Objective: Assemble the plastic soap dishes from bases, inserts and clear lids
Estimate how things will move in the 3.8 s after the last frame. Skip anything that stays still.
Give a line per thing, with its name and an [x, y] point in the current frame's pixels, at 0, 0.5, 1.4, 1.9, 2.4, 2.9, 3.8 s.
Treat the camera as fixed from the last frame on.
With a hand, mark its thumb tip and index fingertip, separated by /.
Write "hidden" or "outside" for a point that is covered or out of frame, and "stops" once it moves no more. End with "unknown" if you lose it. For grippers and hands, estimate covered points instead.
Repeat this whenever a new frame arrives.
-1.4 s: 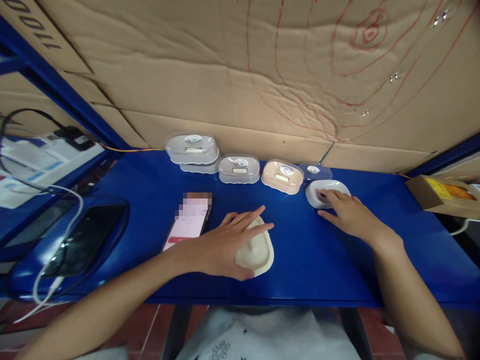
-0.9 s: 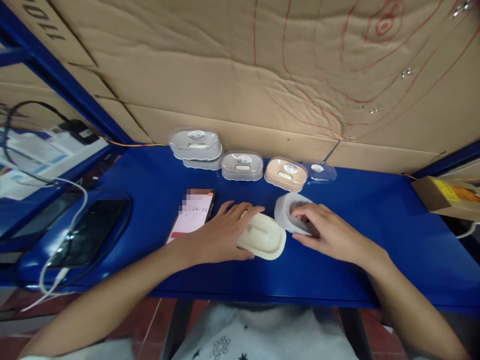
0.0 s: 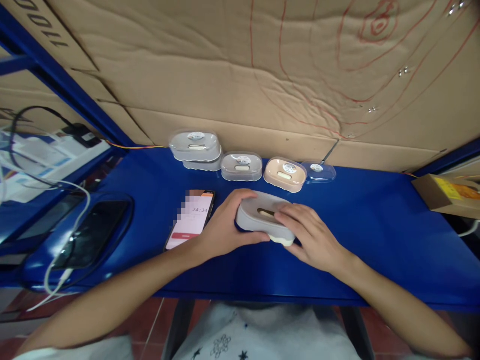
cream soap dish insert: [277, 237] [274, 211] [273, 217] [276, 221] [279, 231] [283, 232] hidden
grey slotted soap dish base: [266, 216] [274, 214] [273, 219] [277, 225] [278, 234] [283, 235] [279, 236]
clear lid with sticker: [319, 172] [319, 172] [324, 190] [293, 210] [284, 222] [289, 225] [280, 231]
left hand: [270, 240]/[258, 198] [266, 247]/[265, 195] [268, 236]/[265, 206] [267, 234]/[266, 193] [269, 246]/[268, 193] [269, 264]/[272, 203] [262, 224]/[273, 213]
right hand: [281, 242]/[273, 215] [296, 232]/[280, 220] [319, 204]/[319, 182] [299, 244]/[292, 204] [291, 247]/[277, 210] [299, 239]/[286, 204] [286, 233]/[278, 211]

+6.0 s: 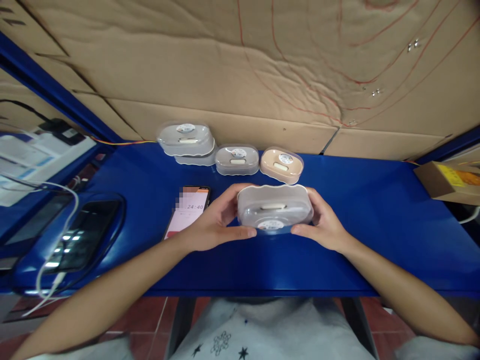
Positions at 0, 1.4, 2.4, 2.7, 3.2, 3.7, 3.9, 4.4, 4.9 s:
cream soap dish insert: [273, 207] hidden hidden hidden [316, 165] stops
grey slotted soap dish base: [275, 206] [272, 226] [325, 165] [318, 166] stops
clear lid with sticker: [275, 215] [272, 210] [327, 159] [320, 161] stops
cream soap dish insert: [238, 162] [238, 162] [238, 162] [238, 162] [237, 163] [247, 185] [251, 195] [266, 226] [272, 222]
grey slotted soap dish base: [237, 162] [237, 162] [237, 162] [237, 162] [239, 163] [273, 232] [275, 231] [271, 231] [272, 224]
clear lid with sticker: [237, 157] [237, 157] [237, 157] [237, 157] [239, 158] [275, 226] [277, 225] [274, 224] [250, 181]
left hand: [257, 235]/[258, 190] [244, 191]/[262, 194] [257, 229]/[270, 210] [255, 225]/[267, 204] [236, 173]/[238, 151] [260, 246]/[271, 214] [266, 248]/[277, 212] [268, 253]/[274, 212] [249, 197]/[247, 171]
right hand: [288, 228]/[291, 190] [284, 237]/[284, 203] [326, 172]/[340, 155] [314, 179]/[326, 160] [306, 187]/[306, 168] [277, 253]/[268, 206] [278, 251]/[268, 206] [278, 255]/[268, 204] [281, 248]/[275, 196]

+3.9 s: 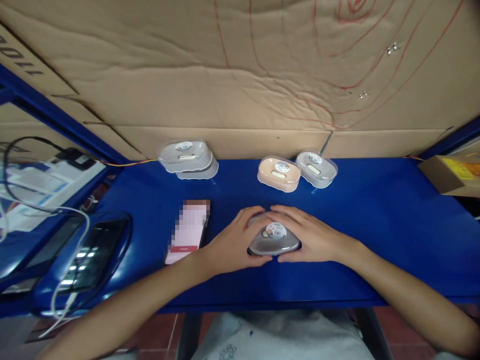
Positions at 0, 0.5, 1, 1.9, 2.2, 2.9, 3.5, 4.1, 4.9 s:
cream soap dish insert: [249, 205] [263, 236] [270, 231] [270, 258] [270, 258] [264, 268] [256, 281] [253, 270] [251, 272]
grey slotted soap dish base: [273, 241] [268, 241] [269, 233] [267, 237] [261, 225] [257, 222] [261, 227] [256, 223] [256, 223]
clear lid with sticker: [274, 235] [269, 234] [245, 191] [241, 196] stops
left hand: [267, 257]/[275, 220] [268, 264]/[271, 221] [247, 207]/[245, 181] [265, 260]/[267, 216] [258, 246]/[258, 208] [258, 246]/[257, 212] [260, 251]/[259, 221] [255, 255]/[263, 229] [248, 223]/[251, 201]
right hand: [279, 260]/[266, 215] [279, 264]/[265, 213] [282, 256]/[272, 205] [286, 260]/[268, 213] [293, 251]/[274, 205] [281, 292]/[264, 280] [279, 295]/[262, 291] [289, 208]/[285, 192] [267, 301]/[261, 278]

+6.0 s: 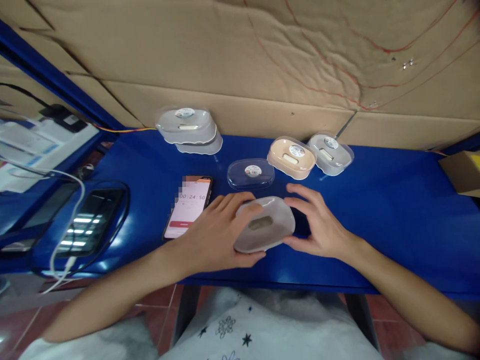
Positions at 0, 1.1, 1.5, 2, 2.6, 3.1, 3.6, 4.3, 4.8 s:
cream soap dish insert: [260, 224] [260, 226] [260, 220] [260, 220] [260, 220] [264, 213] [265, 214] [251, 170] [244, 148]
grey slotted soap dish base: [263, 224] [262, 228] [261, 222] [261, 222] [261, 222] [270, 217] [270, 217] [252, 171] [244, 147]
clear lid with sticker: [251, 173] [251, 173] [251, 173] [243, 183] [261, 194] [270, 210] [271, 211] [253, 164] [244, 142]
cream soap dish insert: [290, 160] [290, 160] [290, 160] [290, 160] [290, 160] [290, 160] [290, 160] [290, 160] [278, 178]
peach slotted soap dish base: [291, 160] [291, 160] [291, 160] [291, 160] [291, 160] [291, 160] [291, 160] [291, 160] [281, 179]
clear lid with sticker: [293, 154] [293, 154] [293, 154] [293, 154] [293, 154] [293, 154] [293, 154] [293, 154] [282, 175]
left hand: [259, 248]/[264, 208] [250, 261]/[274, 217] [261, 243]/[274, 203] [245, 199]/[246, 180] [255, 219]/[258, 186] [261, 232]/[268, 205] [261, 233]/[270, 205] [244, 179]/[249, 160] [261, 194]/[273, 161]
right hand: [283, 237]/[282, 200] [279, 247]/[268, 211] [274, 246]/[264, 211] [278, 241]/[267, 213] [283, 237]/[283, 185] [288, 222]/[283, 194] [285, 237]/[280, 200] [295, 197]/[299, 163] [295, 212]/[292, 198]

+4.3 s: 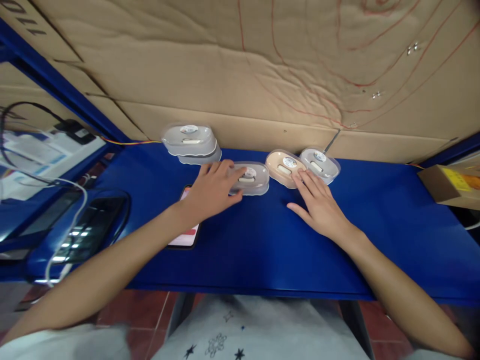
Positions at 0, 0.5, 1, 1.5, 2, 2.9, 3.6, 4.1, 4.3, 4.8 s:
cream soap dish insert: [247, 180] [240, 161] stops
grey slotted soap dish base: [247, 181] [240, 161] stops
clear lid with sticker: [248, 175] [240, 156] stops
cream soap dish insert: [284, 170] [271, 188] [257, 221] [273, 220] [275, 237] [272, 244] [261, 235] [254, 269] [254, 278] [260, 277]
peach slotted soap dish base: [285, 170] [273, 189] [265, 225] [274, 223] [275, 240] [271, 225] [247, 185] [269, 217] [270, 223] [267, 222]
clear lid with sticker: [287, 165] [275, 185] [265, 218] [254, 190] [254, 196] [248, 189] stops
left hand: [240, 189]/[245, 171] [256, 202]/[266, 173] [258, 245]/[273, 205] [253, 210]/[251, 181] [260, 219]/[259, 191] [270, 240]/[271, 205] [251, 205]/[248, 177] [267, 241]/[267, 212] [268, 251]/[266, 220] [266, 248]/[272, 215]
right hand: [287, 205]/[289, 174] [287, 219]/[283, 206] [278, 241]/[267, 209] [290, 244]/[282, 195] [293, 259]/[273, 216] [287, 249]/[281, 195] [282, 247]/[265, 229] [268, 289]/[261, 274] [267, 299]/[261, 280] [276, 267]/[267, 260]

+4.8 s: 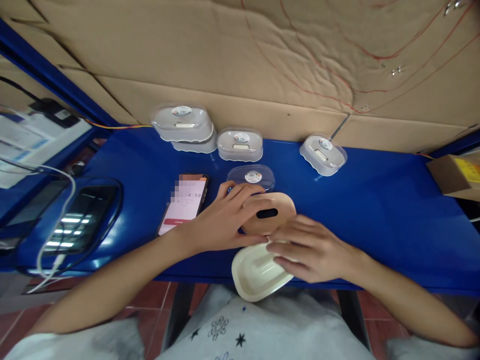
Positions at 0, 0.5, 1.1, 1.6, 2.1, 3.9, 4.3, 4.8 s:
cream soap dish insert: [261, 270] [265, 265] [271, 245] [268, 222] [278, 211] [258, 207] [259, 206] [252, 196]
peach slotted soap dish base: [269, 213] [272, 211] [313, 198] [299, 198] [278, 213] [258, 207] [259, 209] [253, 198]
clear lid with sticker: [251, 178] [251, 178] [251, 178] [251, 178] [251, 178] [273, 184] [286, 168] [255, 187]
left hand: [267, 240]/[274, 206] [257, 255]/[282, 205] [262, 285]/[288, 225] [256, 238]/[269, 200] [268, 242]/[267, 190] [245, 196]/[263, 188] [242, 187]/[263, 194] [237, 181]/[265, 185]
right hand: [279, 260]/[269, 253] [283, 230]/[275, 198] [322, 218]/[320, 190] [310, 218]/[312, 189] [293, 243]/[286, 200] [276, 206]/[273, 181] [285, 184]/[289, 165] [272, 233]/[266, 194]

